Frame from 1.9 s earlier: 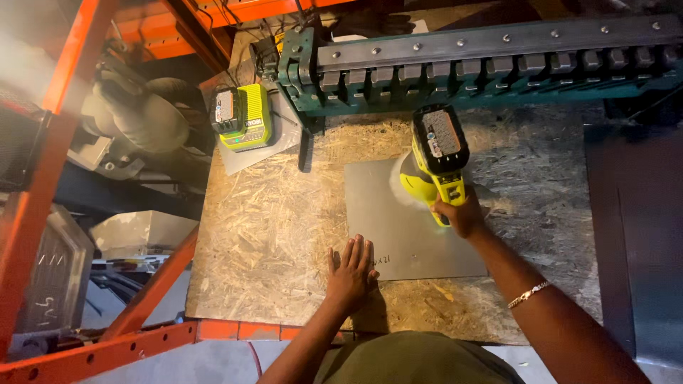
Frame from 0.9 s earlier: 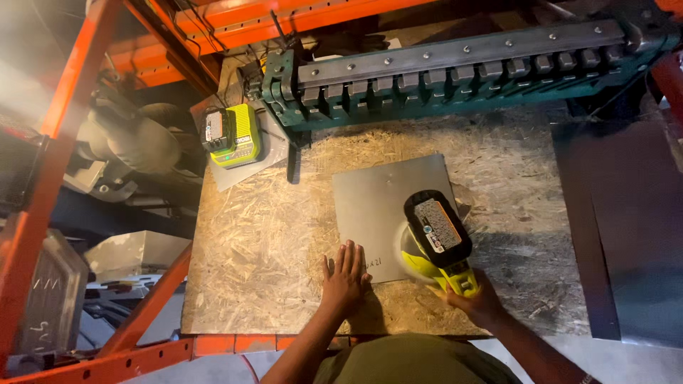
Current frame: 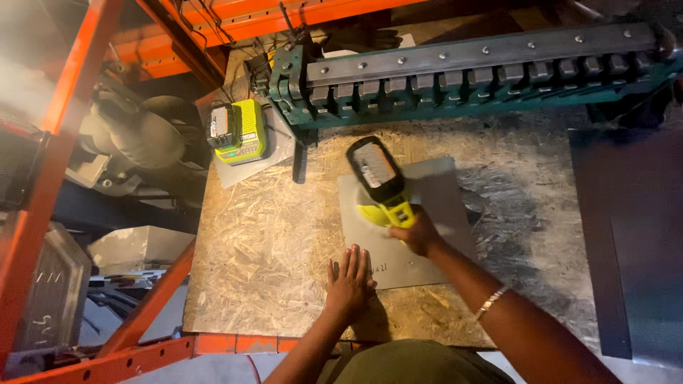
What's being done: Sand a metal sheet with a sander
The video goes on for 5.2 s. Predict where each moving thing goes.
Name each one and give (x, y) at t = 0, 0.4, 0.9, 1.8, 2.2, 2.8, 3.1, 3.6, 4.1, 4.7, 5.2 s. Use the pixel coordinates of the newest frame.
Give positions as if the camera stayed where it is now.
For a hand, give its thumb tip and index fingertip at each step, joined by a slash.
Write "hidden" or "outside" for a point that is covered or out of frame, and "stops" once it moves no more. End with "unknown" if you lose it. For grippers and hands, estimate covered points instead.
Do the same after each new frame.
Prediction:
right hand: (388, 231)/(384, 219) (362, 228)/(361, 223) (410, 211)/(413, 207) (402, 228)/(406, 223) (365, 242)/(362, 237) (416, 218)/(417, 211) (444, 224)/(451, 225) (444, 282)/(448, 274) (448, 278)/(449, 274) (417, 204)/(423, 206) (434, 262)/(439, 262)

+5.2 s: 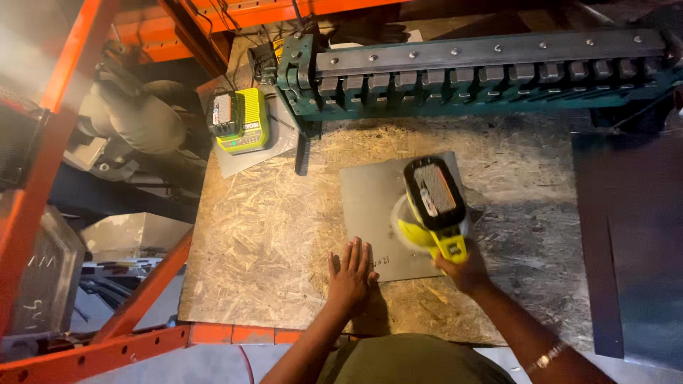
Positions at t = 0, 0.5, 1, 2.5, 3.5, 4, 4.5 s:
right hand: (435, 259)/(440, 259) (465, 310)/(469, 308) (472, 240)/(474, 242) (434, 198)/(440, 203) (398, 226)/(396, 214) (450, 220)/(457, 222) (395, 227)/(395, 220)

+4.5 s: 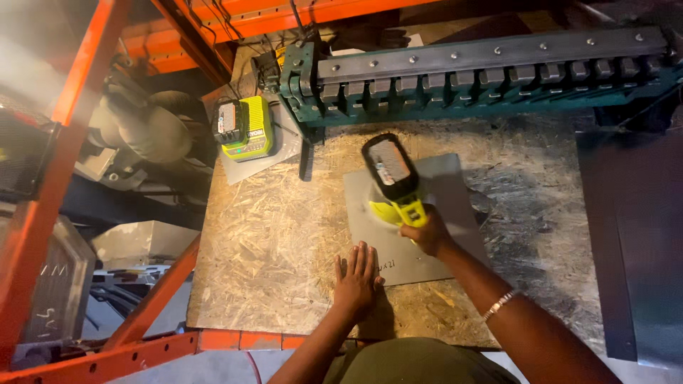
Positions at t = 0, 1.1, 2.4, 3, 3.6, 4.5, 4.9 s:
left hand: (379, 277)/(372, 248) (382, 276)/(373, 247) (377, 287)/(387, 265) (382, 295)/(388, 267) (393, 293)/(389, 267) stops
right hand: (401, 230)/(400, 223) (385, 225)/(381, 220) (395, 210)/(391, 201) (403, 245)/(404, 240) (437, 228)/(439, 222) (432, 219)/(436, 218) (425, 251)/(429, 247)

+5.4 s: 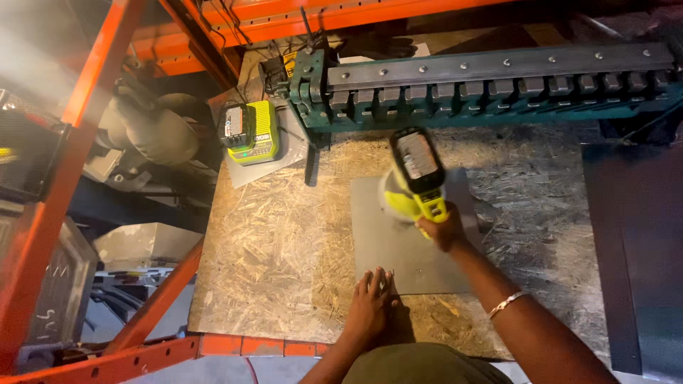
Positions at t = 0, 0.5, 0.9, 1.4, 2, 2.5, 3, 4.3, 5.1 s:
left hand: (395, 302)/(390, 277) (391, 304)/(386, 275) (393, 302)/(387, 276) (395, 304)/(389, 280) (395, 302)/(388, 276) (396, 303)/(388, 274) (395, 302)/(388, 274) (398, 306)/(385, 276) (377, 302)/(379, 284)
right hand: (419, 223)/(416, 219) (463, 225)/(469, 227) (452, 223)/(455, 224) (463, 245)/(470, 246) (436, 246)/(441, 244) (461, 255)/(465, 253) (444, 244)/(450, 244) (415, 240)/(420, 236) (469, 284)/(471, 277)

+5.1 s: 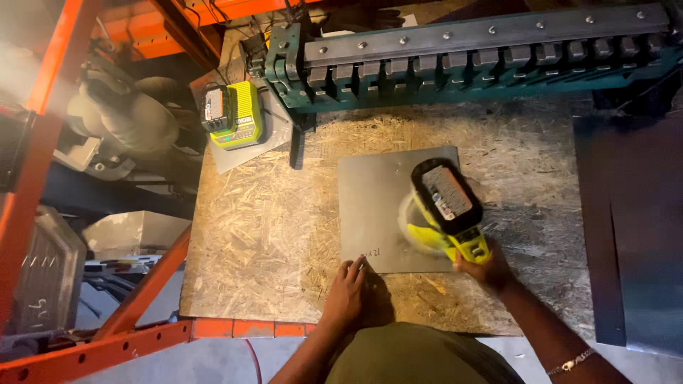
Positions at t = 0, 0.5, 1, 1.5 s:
right hand: (453, 263)/(455, 256) (430, 236)/(433, 230) (410, 267)/(408, 255) (448, 272)/(453, 268)

